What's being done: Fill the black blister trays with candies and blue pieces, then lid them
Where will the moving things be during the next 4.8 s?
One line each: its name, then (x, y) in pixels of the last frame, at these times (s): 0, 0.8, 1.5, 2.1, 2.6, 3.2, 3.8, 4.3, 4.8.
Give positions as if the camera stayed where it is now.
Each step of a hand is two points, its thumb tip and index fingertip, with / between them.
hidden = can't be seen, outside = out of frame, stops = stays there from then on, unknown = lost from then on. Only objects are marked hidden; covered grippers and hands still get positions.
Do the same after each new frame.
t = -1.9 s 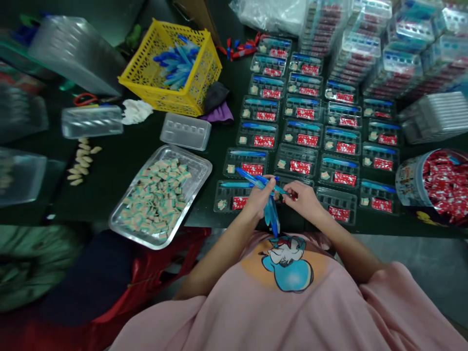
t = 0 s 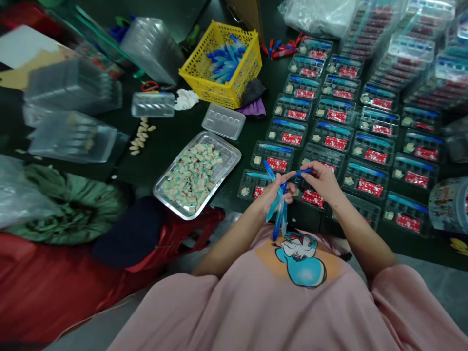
bunch of blue pens: (279, 200) (262, 208) (251, 178) (269, 171) (288, 160) (301, 151) (333, 155) (334, 145) (342, 179)
blue pen: (298, 174) (283, 161) (267, 149) (270, 144) stops
blue pen: hidden hidden hidden (271, 155) (324, 145) hidden hidden hidden hidden
blue pen: hidden hidden hidden hidden hidden (311, 152) (399, 199) (354, 197) (354, 198)
left hand: (282, 171)/(296, 174) (268, 198)/(274, 194) (253, 161)/(254, 164) (274, 156)/(269, 156) (300, 151)/(298, 148) (318, 146)/(313, 140) (324, 159)/(338, 151) (335, 160)/(342, 146) (363, 184)/(355, 159)
right hand: (302, 175)/(300, 170) (274, 166)/(272, 160) (264, 146)/(262, 142) (272, 164)/(275, 161) (325, 155)/(320, 150) (319, 155)/(318, 151) (401, 204)/(397, 195) (361, 203)/(354, 196) (348, 204)/(348, 198)

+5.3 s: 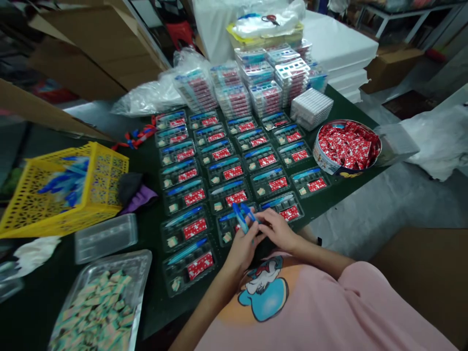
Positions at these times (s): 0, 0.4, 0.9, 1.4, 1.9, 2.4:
bunch of blue pens: (244, 217) (235, 245) (242, 265) (32, 195) hidden hidden
left hand: (258, 220)/(254, 209) (252, 247)/(255, 243) (235, 270)/(253, 260) (60, 202)/(41, 196) unknown
right hand: (258, 227)/(252, 219) (252, 251)/(241, 237) (240, 260)/(234, 240) (242, 227)/(238, 224) (201, 219)/(198, 191) (270, 197)/(256, 166)

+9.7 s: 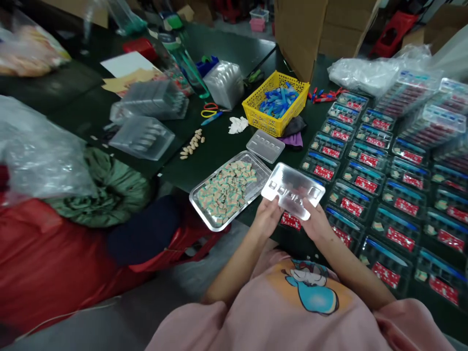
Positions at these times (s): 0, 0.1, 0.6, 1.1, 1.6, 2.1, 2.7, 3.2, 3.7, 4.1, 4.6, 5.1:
stack of clear plastic lids: (293, 190) (293, 193) (295, 201) (290, 204) (293, 217) (291, 220) (289, 217) (289, 219) (288, 219) (290, 219) (284, 222) (273, 249)
left hand: (277, 196)/(277, 184) (280, 200)/(279, 186) (291, 217)/(288, 197) (294, 221)/(286, 190) (297, 221)/(292, 199) (294, 215)/(294, 202) (289, 210)/(283, 194) (288, 211)/(281, 195) (287, 212)/(281, 194) (290, 211)/(283, 194) (265, 205)/(288, 206) unknown
right hand: (303, 199)/(299, 192) (304, 200)/(300, 191) (289, 231)/(299, 192) (290, 231)/(291, 202) (294, 230)/(290, 207) (292, 227)/(287, 205) (290, 222)/(285, 202) (289, 224)/(284, 203) (290, 224)/(283, 203) (290, 223)/(284, 203) (302, 209)/(298, 189) (295, 235)/(289, 218)

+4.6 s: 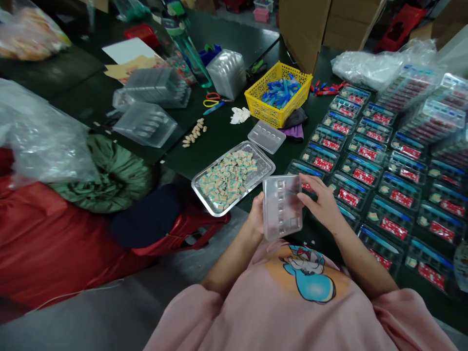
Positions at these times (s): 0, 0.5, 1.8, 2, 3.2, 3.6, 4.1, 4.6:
stack of clear plastic lids: (282, 206) (271, 231) (287, 201) (280, 196) (283, 208) (283, 205) (284, 207) (294, 203)
right hand: (299, 194)/(297, 175) (292, 220)/(287, 203) (284, 220)/(297, 191) (291, 223)/(291, 197) (282, 222)/(281, 197) (282, 218)/(282, 194) (284, 218)/(277, 199) (295, 213)/(290, 192)

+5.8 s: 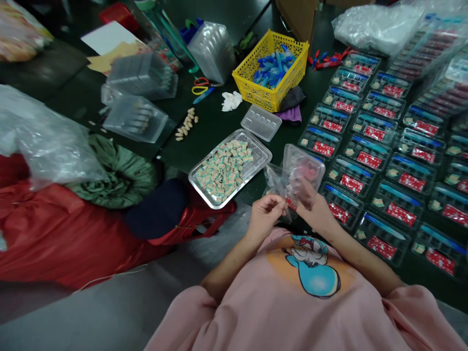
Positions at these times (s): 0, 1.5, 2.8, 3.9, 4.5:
stack of clear plastic lids: (303, 175) (372, 153) (313, 164) (390, 150) (384, 152)
clear plastic lid: (276, 190) (289, 192) (290, 184) stops
clear plastic lid: hidden hidden (284, 172) (302, 162) (304, 162)
left hand: (285, 202)/(283, 206) (296, 212)/(294, 195) (300, 192)/(295, 193) (299, 170)/(295, 170) (312, 175)/(313, 161)
right hand: (293, 203)/(295, 177) (338, 181)/(355, 157) (293, 201)/(302, 171) (368, 175)/(370, 162) (366, 175)/(366, 165)

